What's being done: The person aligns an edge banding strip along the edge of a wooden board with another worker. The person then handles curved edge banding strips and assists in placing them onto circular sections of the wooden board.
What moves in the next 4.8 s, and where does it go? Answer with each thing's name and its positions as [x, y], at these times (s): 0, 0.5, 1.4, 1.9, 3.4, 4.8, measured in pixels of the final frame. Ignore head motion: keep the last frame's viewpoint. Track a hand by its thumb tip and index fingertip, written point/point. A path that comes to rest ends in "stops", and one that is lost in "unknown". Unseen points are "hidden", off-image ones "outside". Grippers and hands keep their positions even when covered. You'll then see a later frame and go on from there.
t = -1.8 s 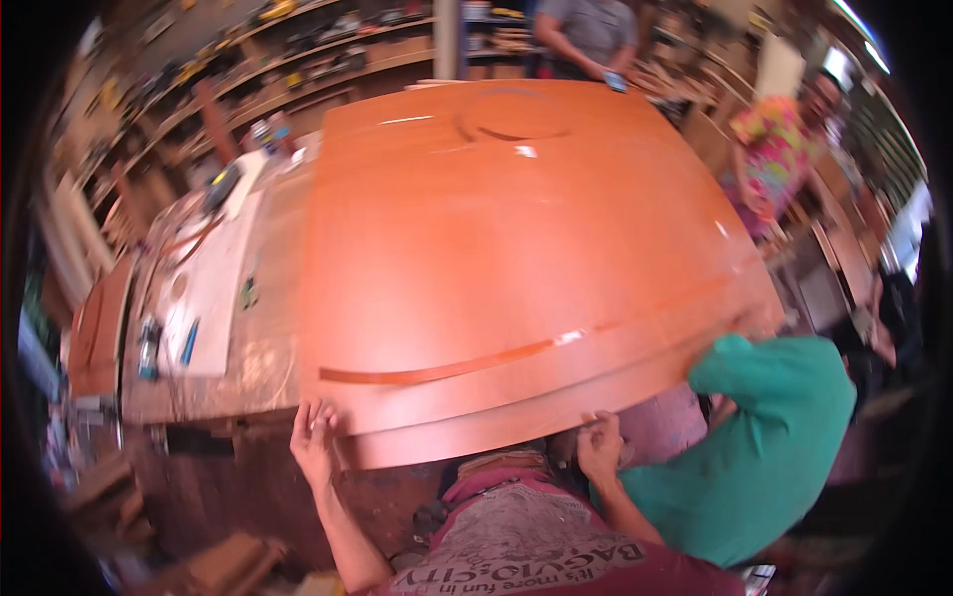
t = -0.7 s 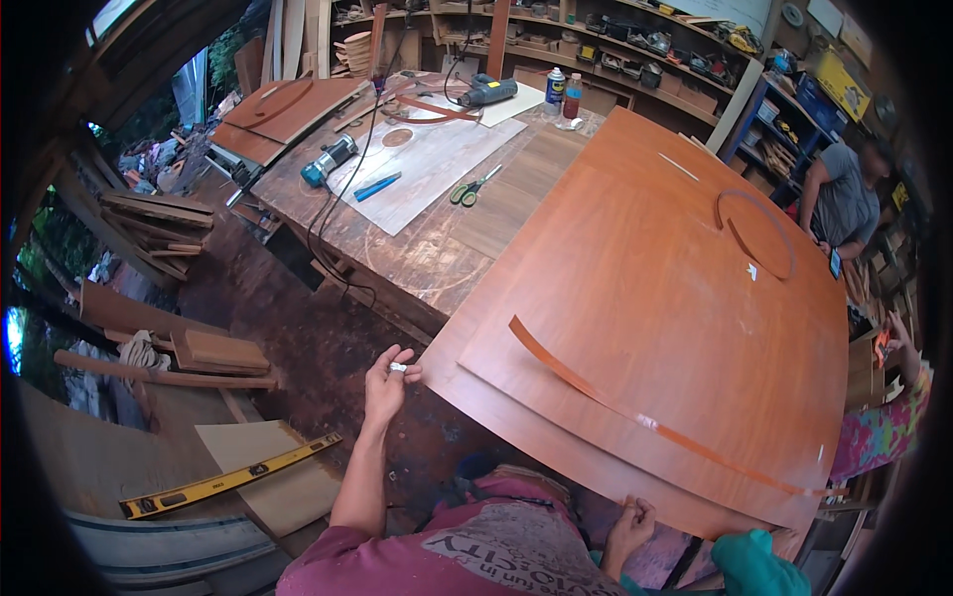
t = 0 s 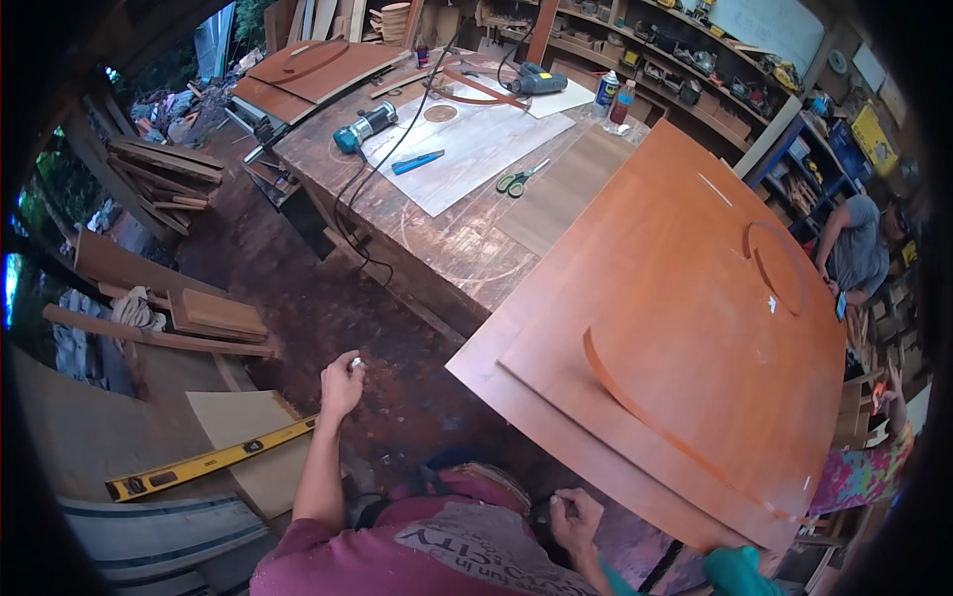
small white piece: [356, 364] [409, 275] hidden hidden [524, 334] hidden
left hand: [363, 357]/[357, 350] [424, 269]/[435, 264] [529, 332]/[549, 300] [566, 345]/[570, 324] [551, 347]/[559, 329] [494, 159]/[490, 145]
right hand: [558, 494]/[562, 492] [534, 415]/[539, 412] [612, 571]/[616, 573] [610, 592]/[621, 595] [704, 505]/[708, 509] [626, 499]/[641, 501]

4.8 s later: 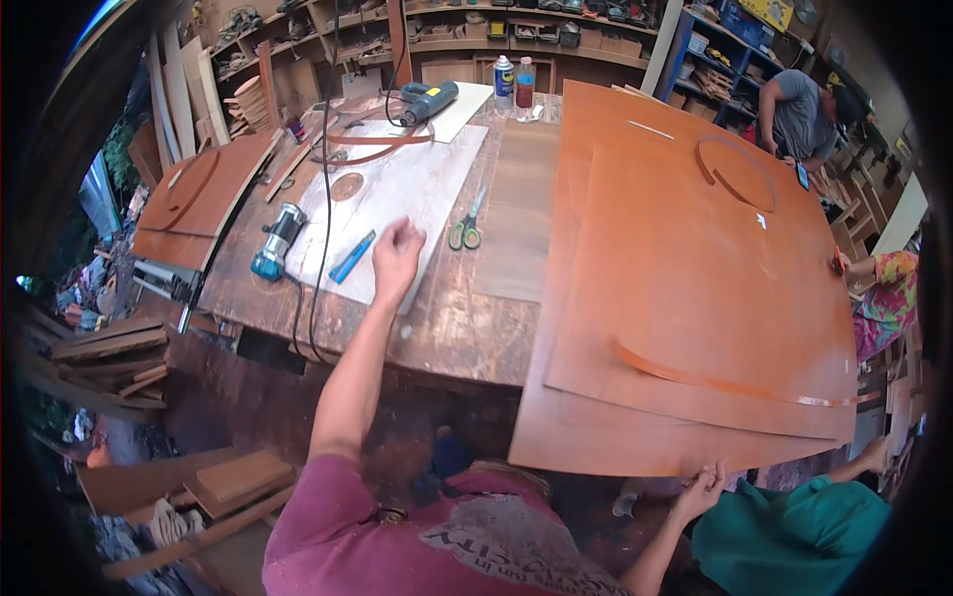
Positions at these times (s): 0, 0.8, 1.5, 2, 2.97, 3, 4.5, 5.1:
pair of curled brown edge banding strips: [372, 142] [388, 144] [387, 203] [411, 255] [567, 341] [563, 339] [423, 227] [467, 269]
left hand: [422, 231]/[409, 216] [383, 160]/[384, 164] [389, 219]/[388, 219] [430, 293]/[430, 282] [511, 331]/[500, 314] [507, 329]/[496, 312] [446, 280]/[458, 236] [488, 284]/[508, 263]
right hand: [708, 467]/[721, 459] [575, 420]/[589, 416] [453, 270]/[464, 255] [484, 246]/[499, 231] [792, 339]/[791, 316] [796, 343]/[796, 320] [861, 346]/[859, 340] [684, 275]/[671, 282]

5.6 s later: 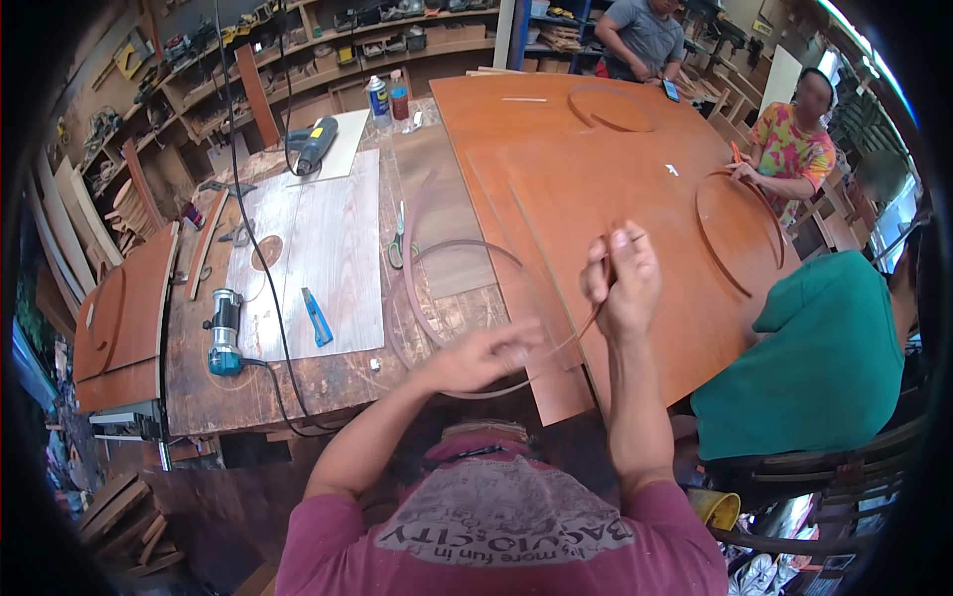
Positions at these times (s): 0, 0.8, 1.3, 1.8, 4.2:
pair of curled brown edge banding strips: [499, 335] [511, 321] [527, 342] [537, 413] [585, 483]
left hand: [519, 336]/[533, 310] [499, 261]/[498, 234] [548, 286]/[578, 278] [585, 395]/[617, 418] [374, 480]/[367, 478]
right hand: [617, 232]/[607, 228] [572, 351]/[571, 328] [565, 375]/[577, 353] [644, 353]/[647, 308] unknown

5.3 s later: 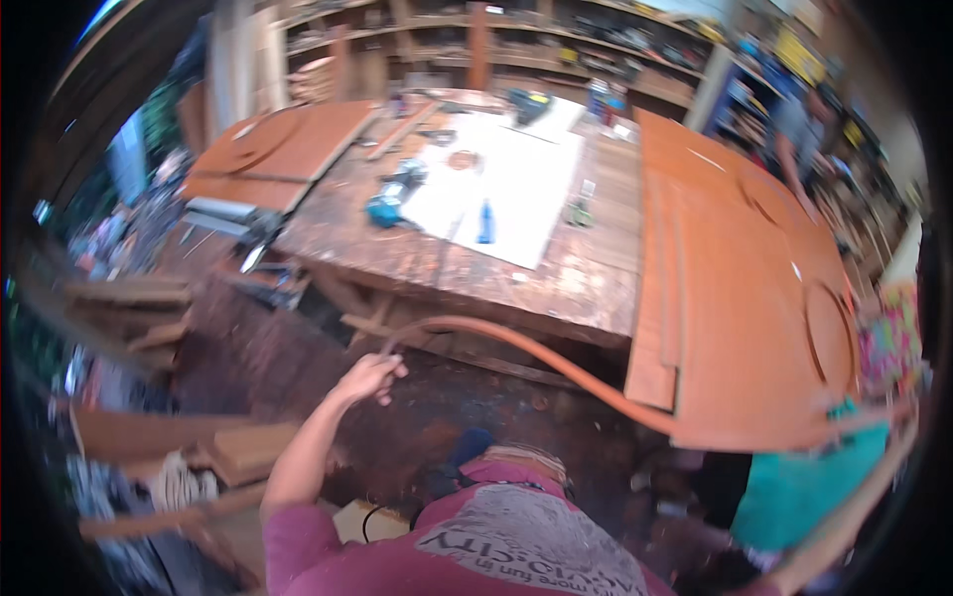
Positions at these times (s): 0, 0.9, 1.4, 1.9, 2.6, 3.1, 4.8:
pair of curled brown edge banding strips: [581, 375] [581, 202] [589, 204] stops
long brown edge banding strip: [261, 142] [261, 142] [261, 142] [261, 142] [276, 114] [301, 221] [717, 347]
left hand: [395, 354]/[400, 372] [551, 241]/[554, 263] [500, 294]/[515, 294] [276, 171]/[274, 162] [300, 152]/[305, 145] [323, 283]/[343, 256] unknown
right hand: [915, 386]/[915, 380] [601, 278]/[602, 275] [635, 295]/[640, 291] [562, 300]/[574, 292] [316, 230]/[333, 209] [387, 316]/[395, 314] [617, 514]/[610, 510]

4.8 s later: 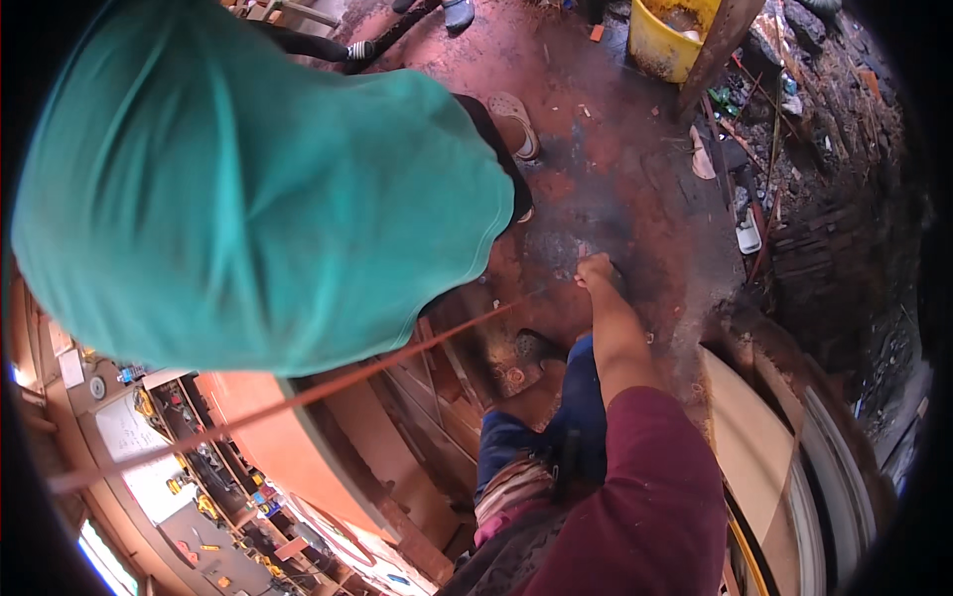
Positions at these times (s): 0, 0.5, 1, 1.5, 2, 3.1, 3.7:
long brown edge banding strip: [305, 396] [221, 410] [430, 387] hidden hidden outside [200, 581]
right hand: [581, 252]/[581, 265] [573, 237]/[573, 248] [614, 270]/[622, 257] [303, 592]/[304, 541] unknown

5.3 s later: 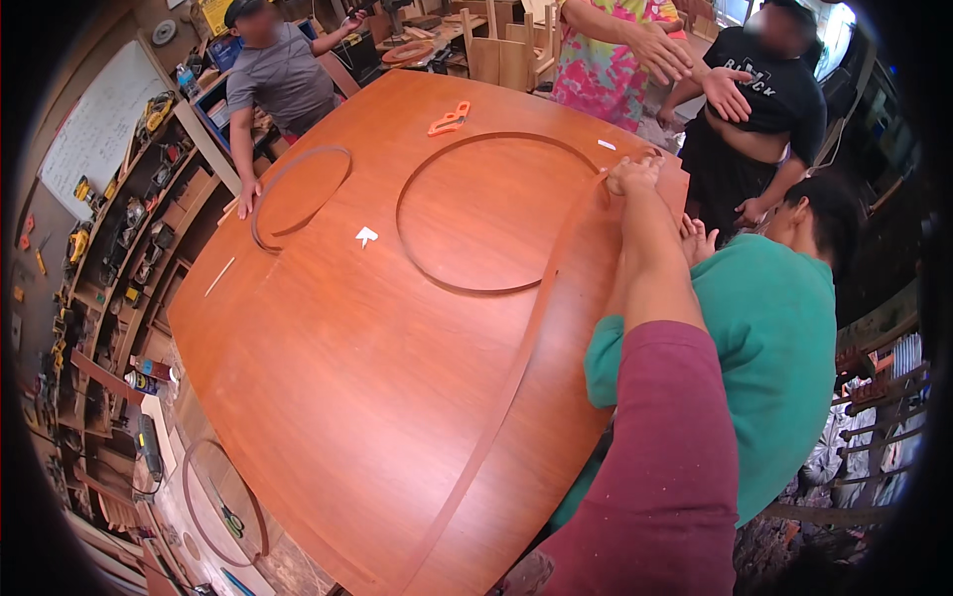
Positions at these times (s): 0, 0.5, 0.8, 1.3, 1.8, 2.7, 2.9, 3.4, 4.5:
long brown edge banding strip: [514, 380] [524, 379] [529, 381] [570, 365] [574, 379] [536, 403] [534, 401] [486, 462] [438, 577]
right hand: [606, 166]/[628, 156] [620, 180]/[637, 177] [615, 182]/[629, 178] [625, 160]/[636, 152] [635, 145]/[646, 145] [590, 155]/[598, 148] [581, 155]/[589, 148] [505, 204]/[520, 181] [550, 392]/[554, 373]

